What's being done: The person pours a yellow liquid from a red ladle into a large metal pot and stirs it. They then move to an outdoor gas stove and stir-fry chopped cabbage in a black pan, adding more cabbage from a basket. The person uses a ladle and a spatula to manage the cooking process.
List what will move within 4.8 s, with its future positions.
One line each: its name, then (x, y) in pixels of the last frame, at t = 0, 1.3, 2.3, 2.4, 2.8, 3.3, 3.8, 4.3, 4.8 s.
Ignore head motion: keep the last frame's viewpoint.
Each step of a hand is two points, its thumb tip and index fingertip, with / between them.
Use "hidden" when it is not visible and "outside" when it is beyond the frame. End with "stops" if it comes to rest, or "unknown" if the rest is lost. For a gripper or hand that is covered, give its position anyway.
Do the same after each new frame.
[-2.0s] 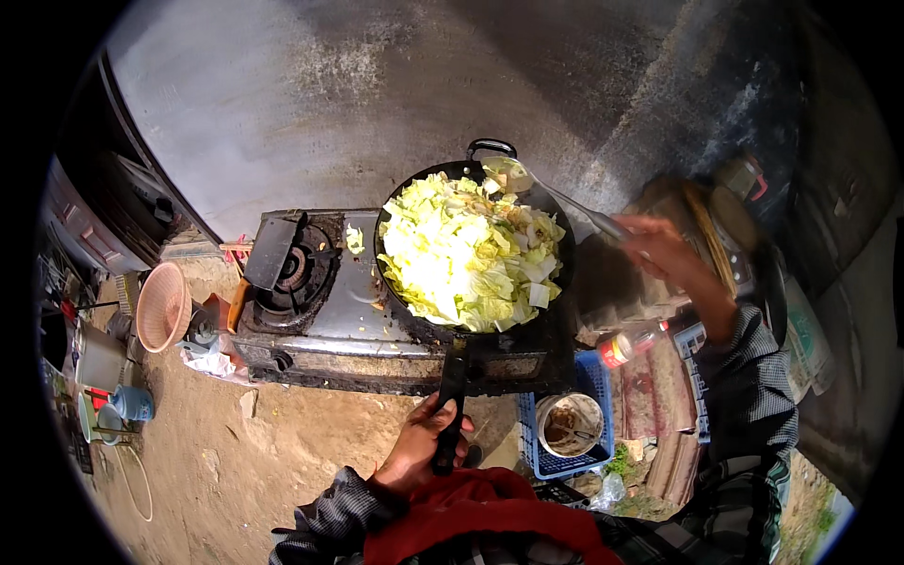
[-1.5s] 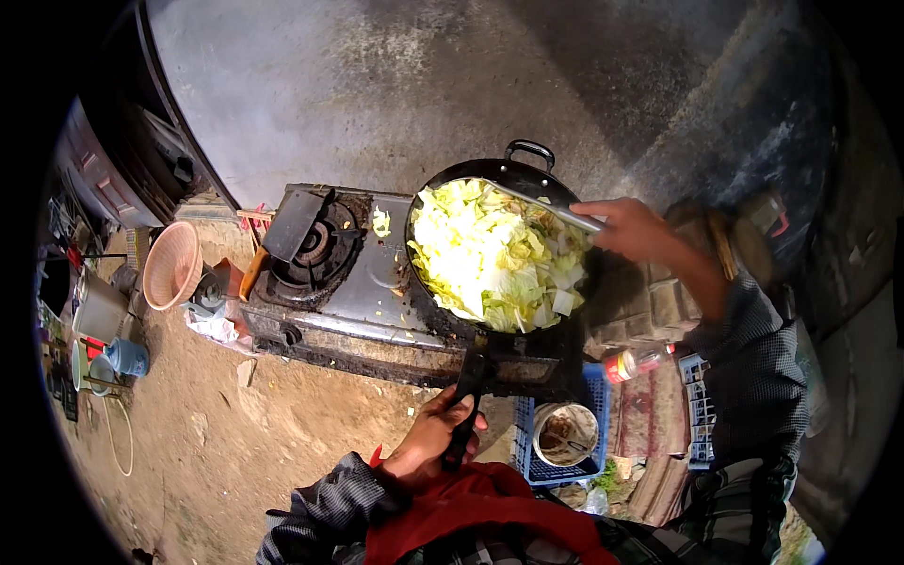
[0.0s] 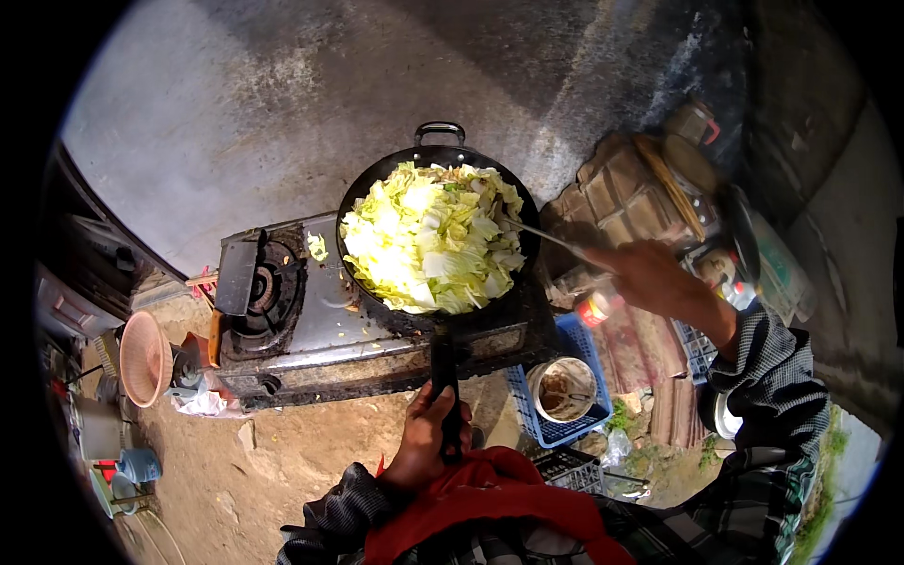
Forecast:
long metal spatula: (545, 236) (536, 272) (516, 295) (511, 293) (497, 291) (546, 276) (418, 225) (499, 266) (471, 280)
left hand: (450, 391)/(450, 394) (454, 386)/(458, 383) (457, 380)/(463, 381) (457, 380)/(463, 382) (457, 383)/(463, 384) (458, 380)/(467, 382) (455, 385)/(463, 383) (445, 386)/(453, 389) (446, 386)/(454, 385)
right hand: (624, 280)/(592, 254) (608, 306)/(585, 275) (653, 328)/(615, 290) (635, 324)/(601, 289) (580, 329)/(561, 298) (684, 357)/(656, 305) (512, 263)/(476, 230) (608, 320)/(583, 294) (587, 334)/(563, 310)

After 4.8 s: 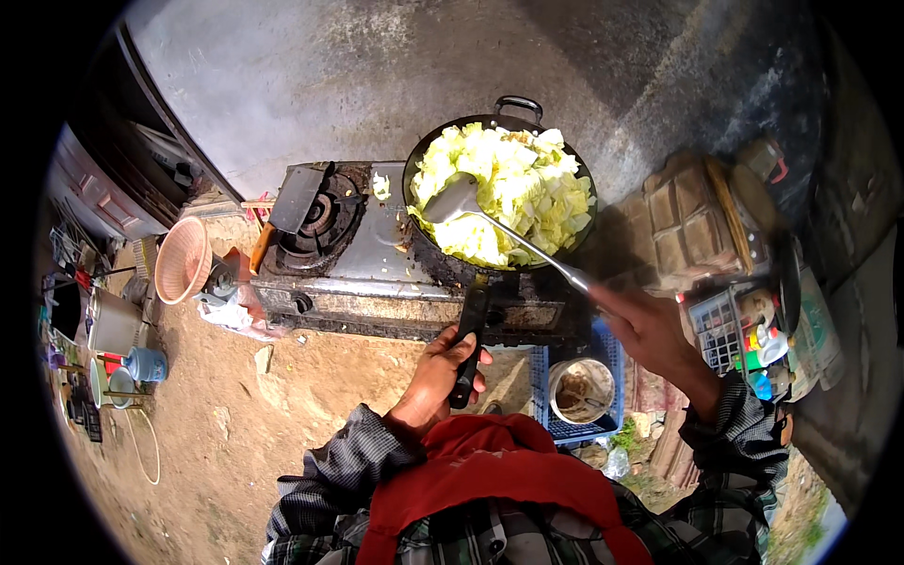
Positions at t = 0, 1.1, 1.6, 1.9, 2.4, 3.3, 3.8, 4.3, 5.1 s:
long metal spatula: (517, 239) (614, 211) (583, 190) (577, 185) (546, 238) (563, 161) (542, 189) (587, 205) (504, 168)
right hand: (616, 318)/(597, 285) (652, 310)/(655, 274) (620, 247)/(618, 228) (617, 235)/(611, 215) (584, 339)/(587, 295) (614, 181)/(599, 173) (614, 251)/(595, 212) (655, 285)/(649, 249) (597, 196)/(560, 172)

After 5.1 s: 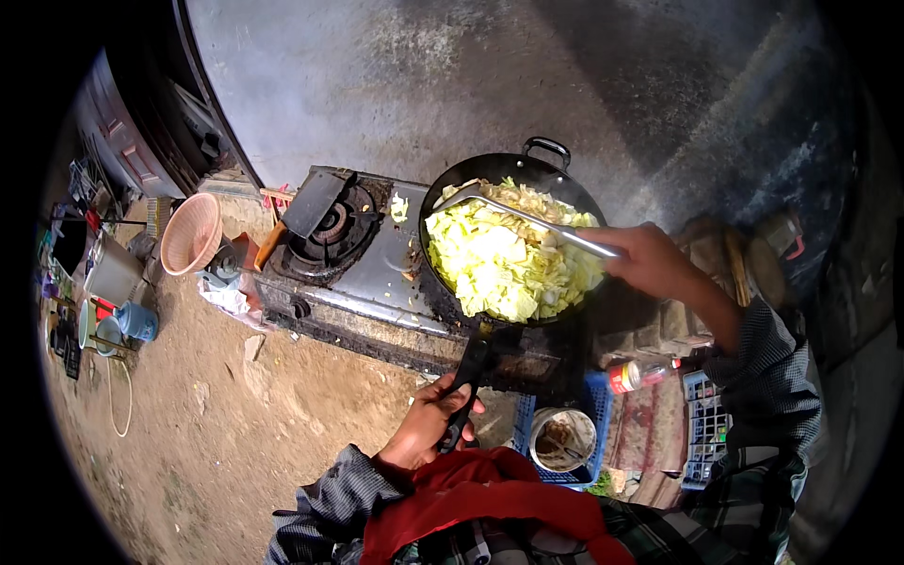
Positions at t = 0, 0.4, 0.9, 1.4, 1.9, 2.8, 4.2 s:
long metal spatula: (528, 218) (547, 258) (661, 287) (624, 273) (662, 237) (638, 302) (553, 320)
right hand: (616, 263)/(584, 232) (640, 339)/(626, 303) (740, 347)/(718, 315) (681, 329)/(666, 293) (742, 291)/(718, 255) (764, 368)/(731, 324) (650, 380)/(636, 351)

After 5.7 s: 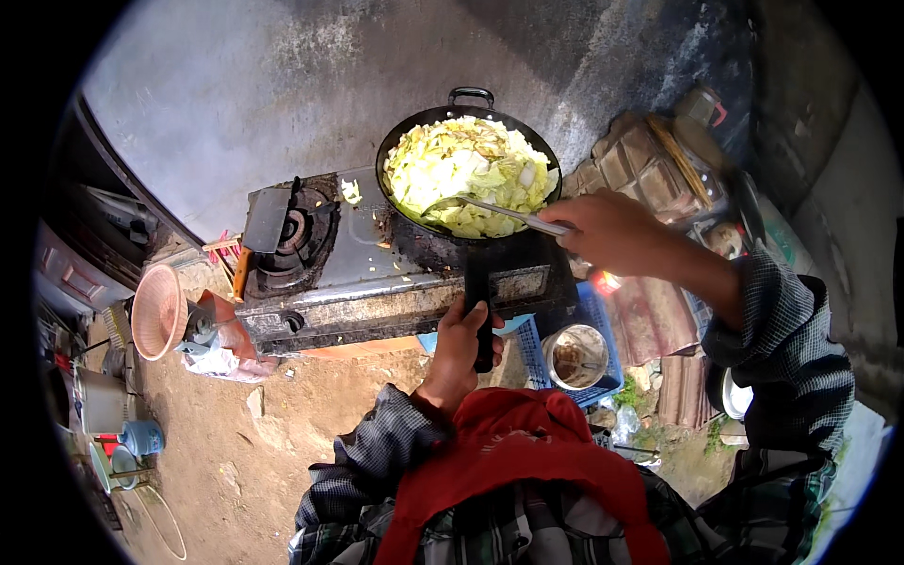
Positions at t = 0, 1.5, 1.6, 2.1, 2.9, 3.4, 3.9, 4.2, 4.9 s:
long metal spatula: (500, 210) (437, 132) (431, 110) (535, 166) (472, 96) (551, 159) (557, 188) (565, 197) (555, 184)
left hand: (481, 303)/(489, 302) (485, 309)/(487, 297) (482, 312)/(483, 296) (480, 310)/(487, 305) (478, 317)/(484, 306) (467, 317)/(473, 316) (464, 312)/(469, 311) (471, 313)/(475, 312) (472, 311)/(476, 311)
right hand: (571, 238)/(554, 225) (523, 101)/(493, 104) (494, 79)/(468, 81) (624, 212)/(601, 181) (527, 76)/(506, 72) (609, 205)/(598, 184) (599, 264)/(598, 232) (605, 276)/(604, 247) (599, 246)/(595, 220)

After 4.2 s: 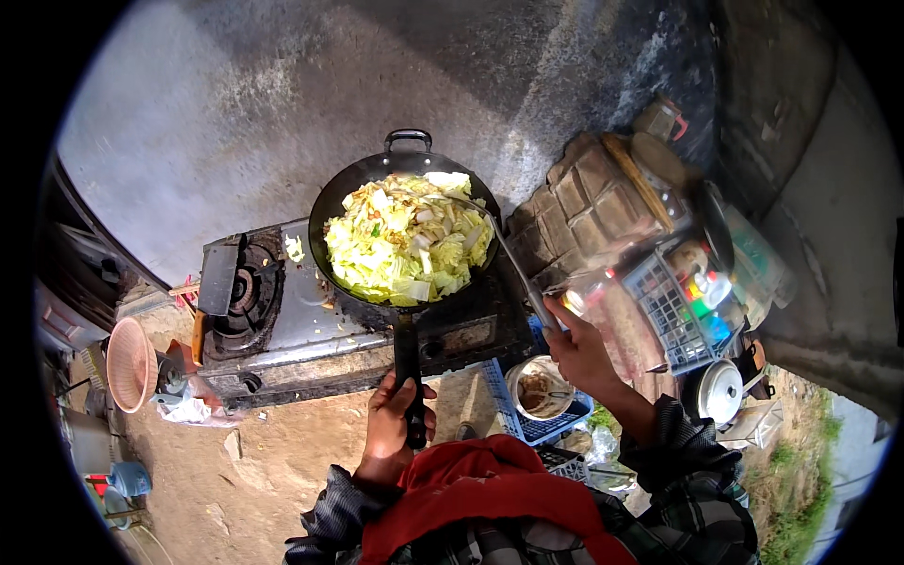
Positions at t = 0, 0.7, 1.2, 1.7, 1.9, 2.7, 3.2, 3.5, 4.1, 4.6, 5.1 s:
long metal spatula: (507, 250) (495, 237) (495, 236) (537, 257) (502, 261) (514, 248) (443, 276) (432, 269) (445, 249) (458, 269) (470, 244)
right hand: (552, 332)/(551, 300) (544, 304)/(542, 272) (535, 287)/(528, 264) (649, 273)/(614, 244) (581, 273)/(561, 253) (638, 274)/(604, 250) (531, 295)/(511, 281) (507, 308)/(490, 285) (568, 299)/(537, 264) (549, 318)/(532, 290) (536, 311)/(526, 280)

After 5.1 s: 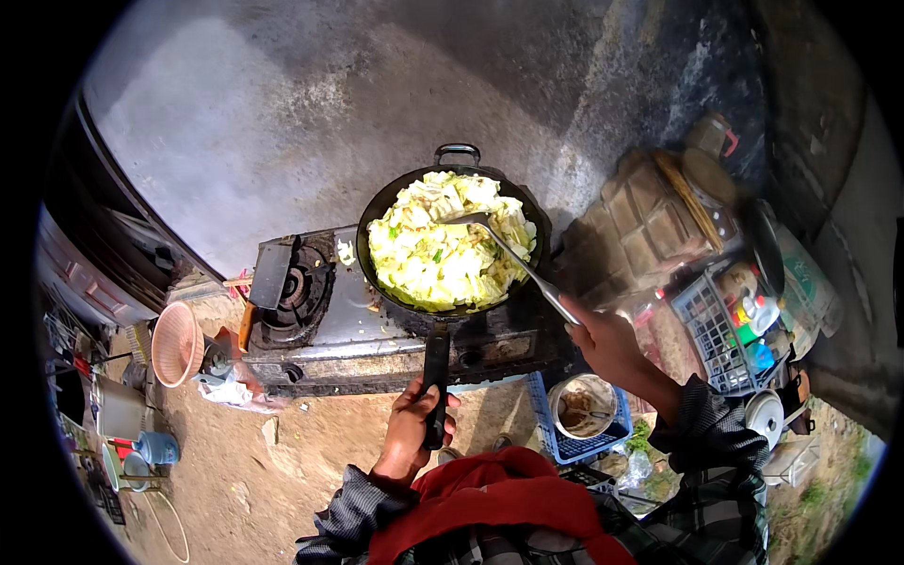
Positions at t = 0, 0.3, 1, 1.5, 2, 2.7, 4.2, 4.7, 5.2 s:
long metal spatula: (514, 257) (561, 205) (534, 216) (536, 254) (517, 174) (494, 262) (560, 229) (576, 240) (562, 234)
right hand: (575, 328)/(567, 296) (616, 256)/(607, 233) (594, 260)/(582, 235) (617, 328)/(606, 293) (573, 171)/(558, 169) (592, 330)/(571, 302) (675, 285)/(649, 252) (653, 262)/(626, 244) (636, 263)/(615, 238)

